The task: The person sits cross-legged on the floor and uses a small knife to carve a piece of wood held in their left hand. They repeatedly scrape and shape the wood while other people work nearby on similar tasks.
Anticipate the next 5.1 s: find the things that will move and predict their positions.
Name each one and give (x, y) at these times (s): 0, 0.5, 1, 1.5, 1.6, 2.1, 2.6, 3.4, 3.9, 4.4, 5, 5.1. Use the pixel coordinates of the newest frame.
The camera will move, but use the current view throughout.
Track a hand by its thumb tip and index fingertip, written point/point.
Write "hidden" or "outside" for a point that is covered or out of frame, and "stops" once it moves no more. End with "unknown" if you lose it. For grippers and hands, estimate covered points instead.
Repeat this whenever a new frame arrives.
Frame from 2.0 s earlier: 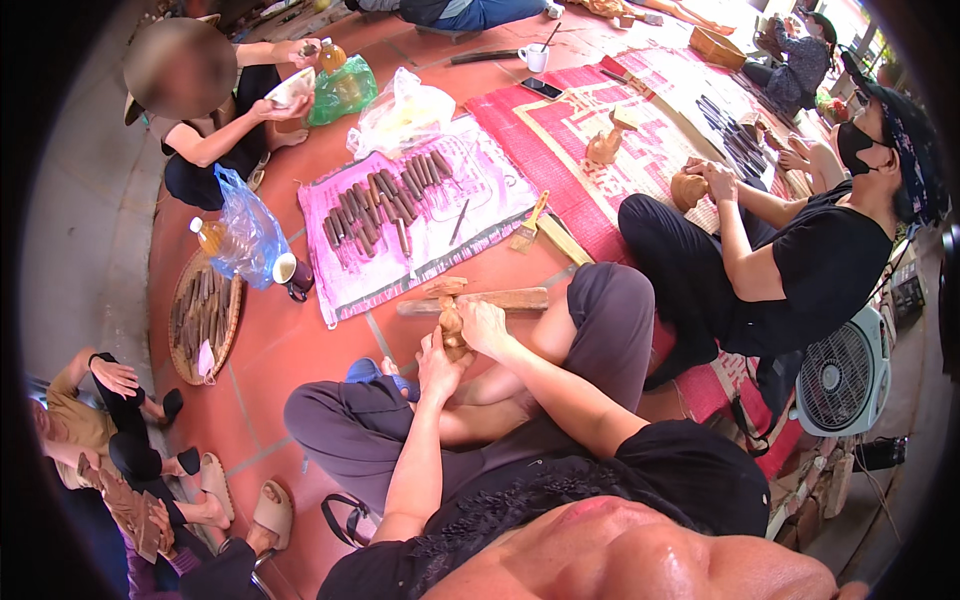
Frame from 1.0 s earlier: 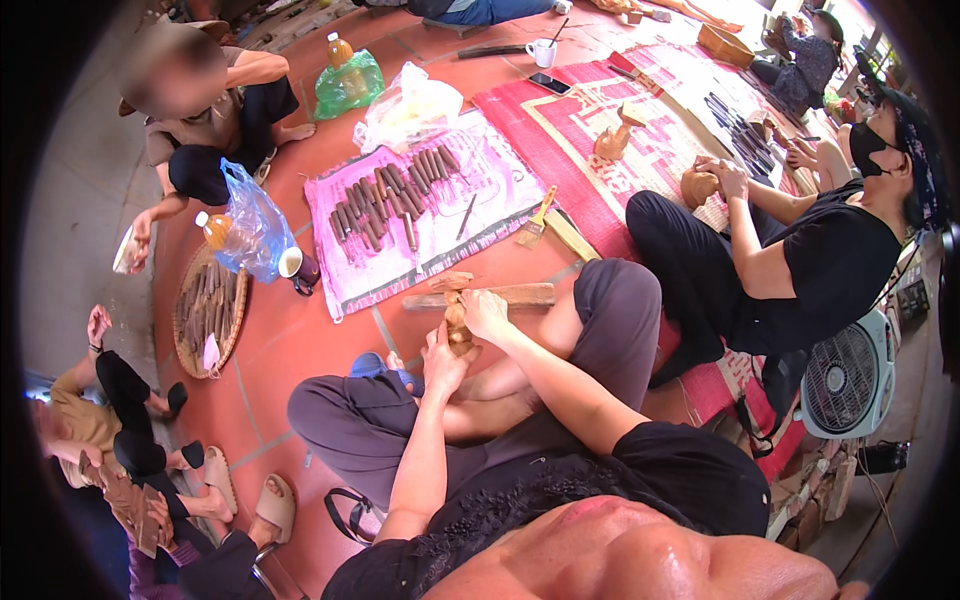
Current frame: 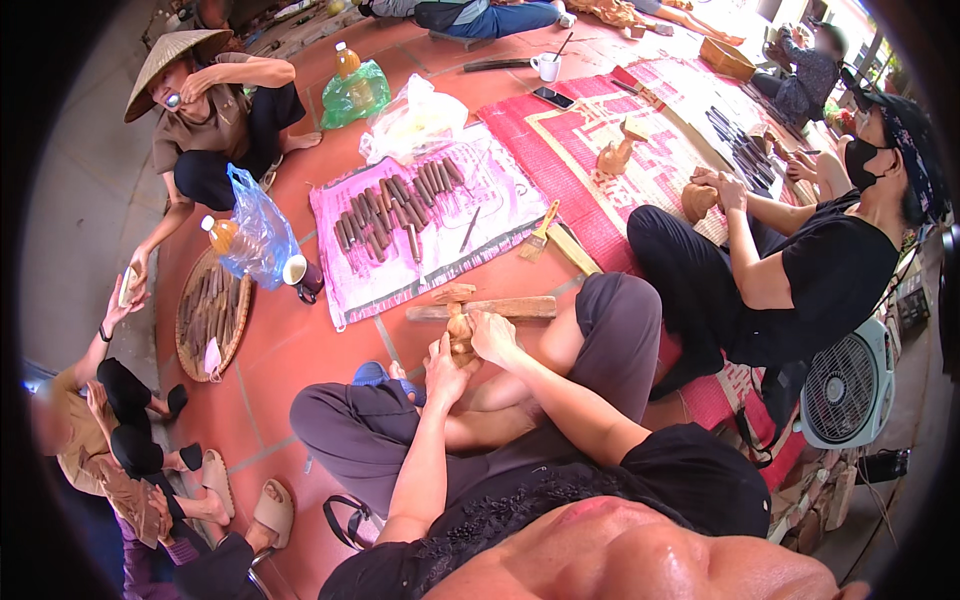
carved wooden figurine: (459, 327) (466, 322) (466, 322) (461, 326) (465, 324) (461, 324) (458, 322) (450, 324) (408, 304) (442, 305) (439, 311) (448, 311)
small brown piece of sandpaper: hidden hidden hidden hidden hidden hidden hidden (469, 334) (486, 290) (460, 302) stops
left hand: (482, 362)/(444, 333) (488, 356)/(451, 328) (491, 357)/(452, 330) (484, 360)/(447, 335) (484, 359)/(448, 331) (484, 362)/(445, 331) (475, 360)/(445, 332) (455, 341)/(444, 330) (391, 336)/(408, 306) (436, 332)/(437, 319) stops
right hand: (472, 318)/(475, 322) (483, 311)/(483, 306) (475, 303)/(478, 301) (468, 310)/(472, 307) (478, 314)/(480, 309) (476, 315)/(478, 315) (476, 315)/(475, 313) (468, 328)/(470, 329) (488, 284)/(483, 282) (464, 308)/(460, 296) (458, 314)/(456, 306) (461, 297)/(460, 294)

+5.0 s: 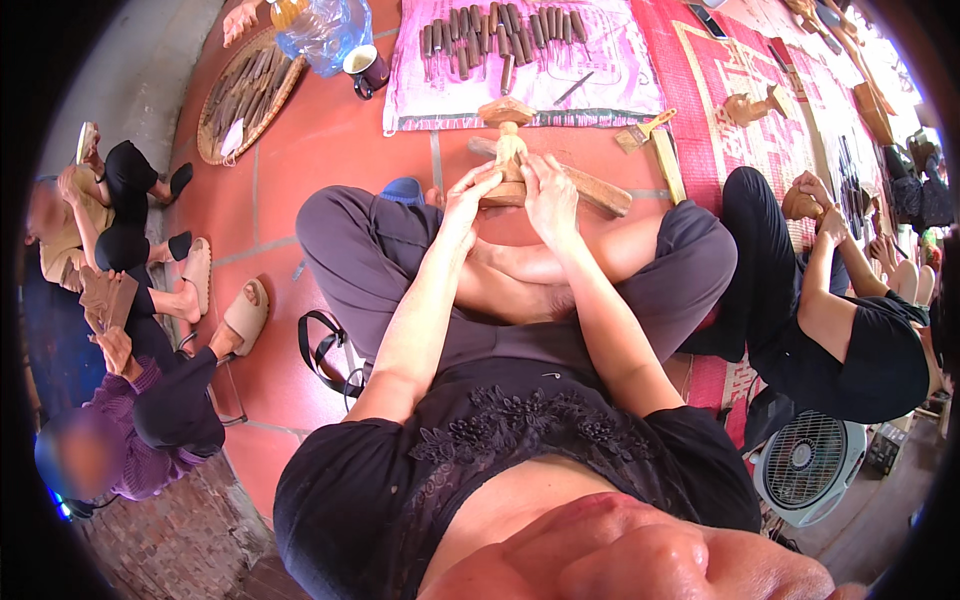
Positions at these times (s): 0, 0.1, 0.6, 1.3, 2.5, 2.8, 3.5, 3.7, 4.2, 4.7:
carved wooden figurine: (509, 153) (519, 157) (528, 163) (533, 167) (513, 146) (525, 156) (490, 165) (498, 165) (497, 177) (491, 175)
left hand: (498, 176)/(501, 165) (502, 179)/(506, 166) (517, 200)/(514, 170) (520, 203)/(519, 173) (488, 173)/(507, 148) (509, 181)/(515, 162) (480, 166)/(488, 164) (492, 166)/(498, 160) (479, 161)/(497, 162) (473, 158)/(488, 161)
right hand: (530, 165)/(530, 156) (540, 149)/(539, 145) (552, 156)/(551, 151) (560, 165)/(556, 160) (547, 152)/(534, 147) (555, 155)/(546, 152) (521, 178)/(517, 163) (528, 170)/(524, 154) (515, 167)/(510, 150) (511, 176)/(508, 155)

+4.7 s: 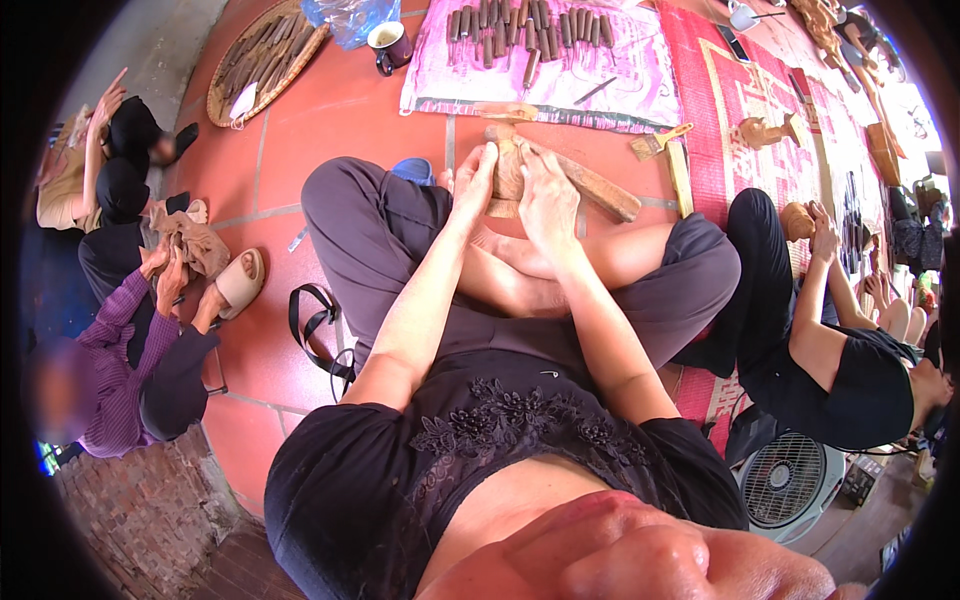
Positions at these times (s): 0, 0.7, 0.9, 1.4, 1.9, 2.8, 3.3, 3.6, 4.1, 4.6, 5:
small brown piece of sandpaper: hidden hidden (546, 156) (526, 150) hidden hidden hidden hidden hidden hidden hidden
right hand: (528, 168)/(527, 147) (529, 176)/(521, 155) (552, 149)/(544, 137) (533, 169)/(525, 146) (532, 165)/(531, 146) (524, 188)/(524, 170) (530, 181)/(530, 164) (531, 184)/(531, 170) (532, 181)/(531, 174) (541, 162)/(539, 155) (535, 168)/(536, 153)

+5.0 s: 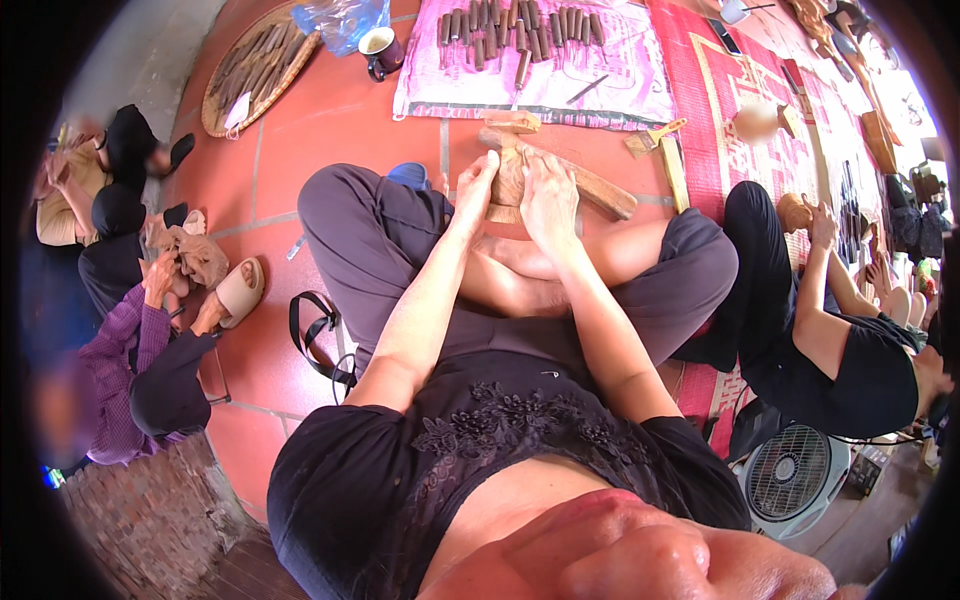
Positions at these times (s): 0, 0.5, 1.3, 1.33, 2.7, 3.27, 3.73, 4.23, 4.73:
left hand: (494, 151)/(506, 158) (497, 157)/(502, 161) (506, 161)/(501, 157) (507, 161)/(500, 157) (523, 166)/(500, 149) stops

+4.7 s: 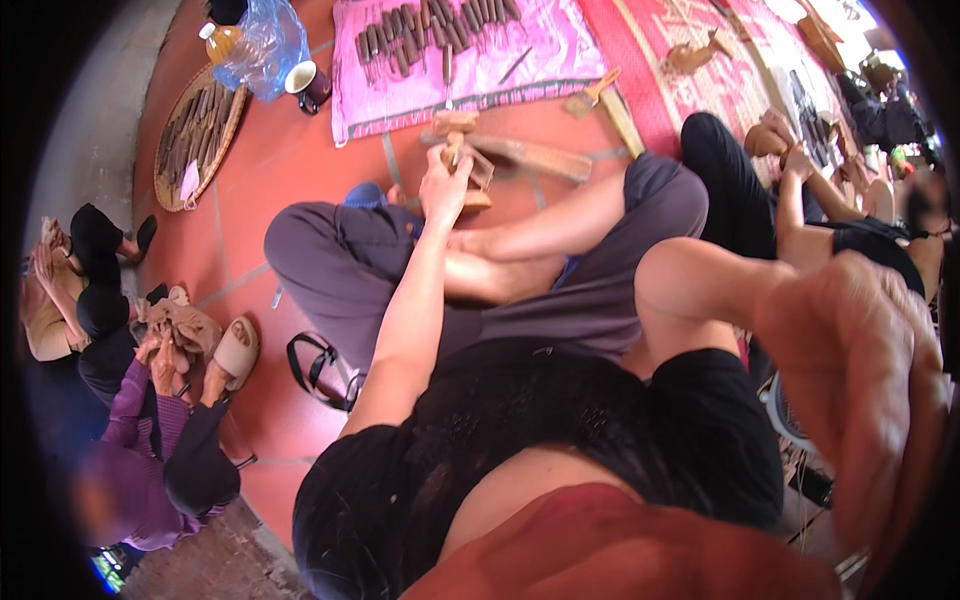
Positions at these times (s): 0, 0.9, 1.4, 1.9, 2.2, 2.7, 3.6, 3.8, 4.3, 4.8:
small brown piece of sandpaper: (480, 169) (477, 172) (478, 172) (481, 169) (472, 170) (469, 163) (477, 168) (477, 169) (478, 173) (486, 148)

